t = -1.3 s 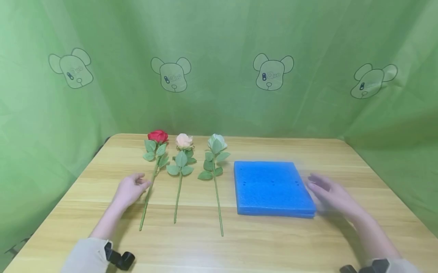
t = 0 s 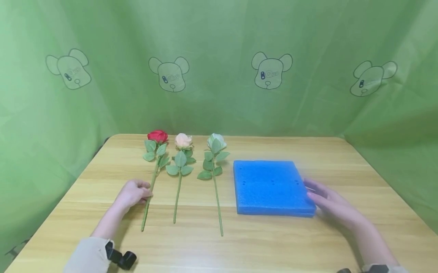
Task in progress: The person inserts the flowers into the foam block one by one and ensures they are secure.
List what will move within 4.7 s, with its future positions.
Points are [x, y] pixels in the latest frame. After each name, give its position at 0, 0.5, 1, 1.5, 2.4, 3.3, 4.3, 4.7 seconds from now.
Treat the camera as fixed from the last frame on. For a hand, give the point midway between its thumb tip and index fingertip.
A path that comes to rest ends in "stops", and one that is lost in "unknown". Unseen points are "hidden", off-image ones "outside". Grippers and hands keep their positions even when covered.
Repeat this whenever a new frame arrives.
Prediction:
red artificial rose: [155, 175] [156, 176] [157, 178] [161, 171] [164, 152] [192, 136] [244, 128] [258, 122]
left hand: [163, 189] [165, 192] [166, 193] [166, 189] [175, 175] [203, 167] [250, 166] [265, 165]

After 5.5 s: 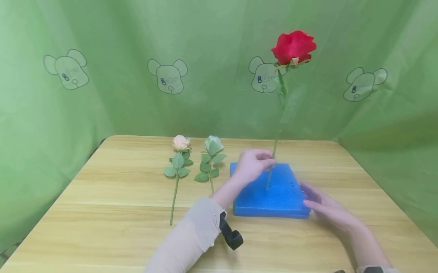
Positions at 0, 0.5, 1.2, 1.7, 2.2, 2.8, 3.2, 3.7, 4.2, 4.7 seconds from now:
red artificial rose: [282, 114] [291, 114] [305, 121] [312, 124] [315, 127] [317, 130] [313, 132] [312, 133] stops
left hand: [285, 158] [295, 157] [307, 158] [312, 158] [312, 161] [311, 163] [309, 165] [308, 167] stops

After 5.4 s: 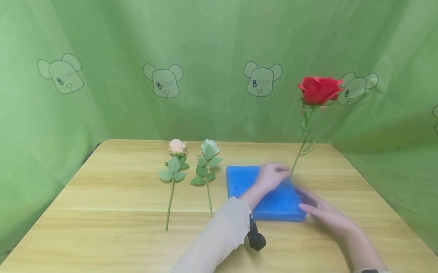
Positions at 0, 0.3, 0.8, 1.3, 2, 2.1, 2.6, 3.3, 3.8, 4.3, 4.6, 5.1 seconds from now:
pale pink artificial rose: [173, 180] [173, 180] [173, 180] [173, 180] [173, 180] [173, 180] [173, 180] [173, 180] [173, 180] [174, 180] [175, 180] [182, 184]
left hand: [299, 170] [294, 170] [284, 175] [270, 175] [233, 178] [228, 178] [204, 179] [182, 185] [181, 191] [183, 194] [184, 194] [188, 198]

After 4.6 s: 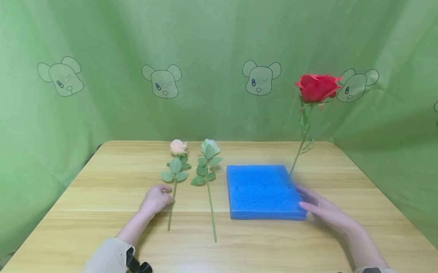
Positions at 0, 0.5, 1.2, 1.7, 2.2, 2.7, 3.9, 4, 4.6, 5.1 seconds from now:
pale pink artificial rose: [175, 180] [182, 184] [181, 184] [181, 181] [180, 170] [183, 162] [214, 144] [216, 142] [243, 134] [259, 133]
left hand: [185, 194] [189, 198] [191, 199] [192, 198] [191, 190] [197, 184] [227, 167] [230, 167] [254, 165] [268, 165]

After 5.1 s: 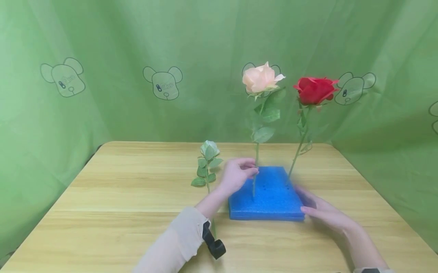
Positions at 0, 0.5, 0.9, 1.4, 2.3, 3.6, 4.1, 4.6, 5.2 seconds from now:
pale pink artificial rose: [258, 133] [263, 132] [266, 132] [269, 137] [271, 145] stops
left hand: [267, 166] [273, 162] [275, 160] [278, 163] [278, 170] [276, 175] [272, 172] [250, 168] [224, 172]

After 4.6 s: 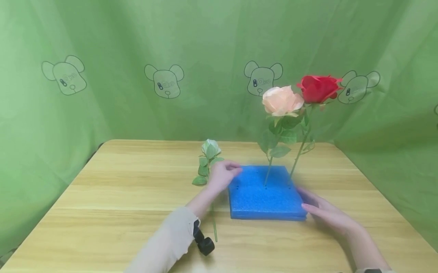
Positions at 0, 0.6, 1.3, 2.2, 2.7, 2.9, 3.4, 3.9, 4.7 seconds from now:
pale green artificial rose: [207, 180] [207, 180] [207, 180] [211, 185] [211, 187] [211, 187] [207, 174] [207, 154] [220, 133]
left hand: [251, 167] [225, 171] [216, 188] [223, 191] [224, 192] [224, 192] [221, 184] [221, 173] [233, 159]

